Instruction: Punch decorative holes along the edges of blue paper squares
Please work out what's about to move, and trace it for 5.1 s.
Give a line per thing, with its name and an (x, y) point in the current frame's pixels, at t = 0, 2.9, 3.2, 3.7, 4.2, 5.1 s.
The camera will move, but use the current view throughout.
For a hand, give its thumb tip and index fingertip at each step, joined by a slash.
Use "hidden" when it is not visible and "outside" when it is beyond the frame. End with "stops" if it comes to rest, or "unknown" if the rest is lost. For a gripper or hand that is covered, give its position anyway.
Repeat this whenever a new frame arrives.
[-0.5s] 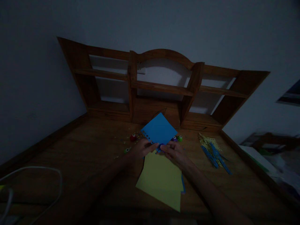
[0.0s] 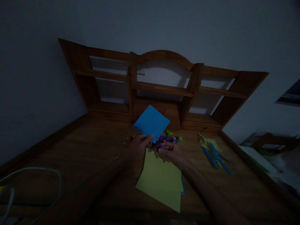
blue paper square: (151, 123) (121, 114) (122, 116) (117, 114) (127, 113) (143, 123)
purple craft punch: (160, 148) (150, 143) stops
green craft punch: (127, 153) (127, 153) (127, 153) (127, 153) (129, 151) (166, 133)
left hand: (152, 137)/(150, 145) (132, 120)/(136, 124) (129, 119)/(136, 124) (126, 118)/(134, 124) (133, 120)/(135, 126) (149, 132)/(147, 138)
right hand: (158, 150)/(157, 152) (149, 126)/(149, 123) (155, 131)/(155, 128) (131, 145)/(130, 140) (129, 157)/(126, 149) (165, 137)/(165, 132)

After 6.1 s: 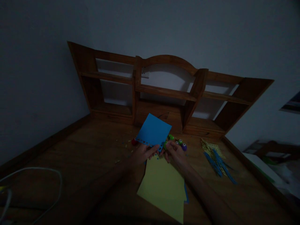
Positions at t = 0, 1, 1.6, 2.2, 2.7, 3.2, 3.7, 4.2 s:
blue paper square: (154, 131) (155, 131) (156, 134) (156, 135) (155, 135) (155, 130) (154, 126) (156, 125)
right hand: (166, 144)/(165, 148) (163, 146)/(165, 149) (164, 146)/(161, 151) (163, 147)/(161, 151) (163, 147)/(164, 152) (160, 149)/(160, 148) (161, 147)/(160, 149) (162, 147)/(161, 147)

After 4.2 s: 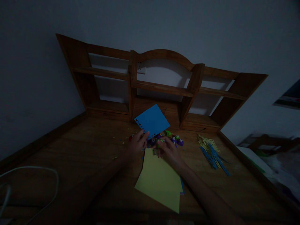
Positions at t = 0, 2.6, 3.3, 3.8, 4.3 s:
blue paper square: (152, 121) (141, 115) (144, 116) (145, 117) (151, 122)
red craft punch: hidden (167, 145) (167, 135) (169, 135) (183, 136)
left hand: (150, 133)/(148, 138) (143, 127)/(141, 135) (147, 129)/(143, 138) (149, 131)/(145, 139) (152, 137)/(148, 146)
right hand: (159, 142)/(158, 143) (166, 150)/(165, 142) (166, 138)/(167, 134) (167, 137)/(169, 132) (186, 129)/(183, 130)

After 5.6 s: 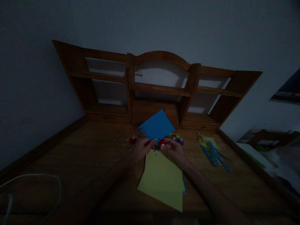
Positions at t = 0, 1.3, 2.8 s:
blue paper square: (157, 127) (161, 132) (161, 133)
left hand: (156, 140)/(151, 148) (158, 146)/(152, 153) (158, 147)/(154, 152)
right hand: (163, 149)/(162, 142) (163, 146)/(164, 148) (162, 147)/(164, 151)

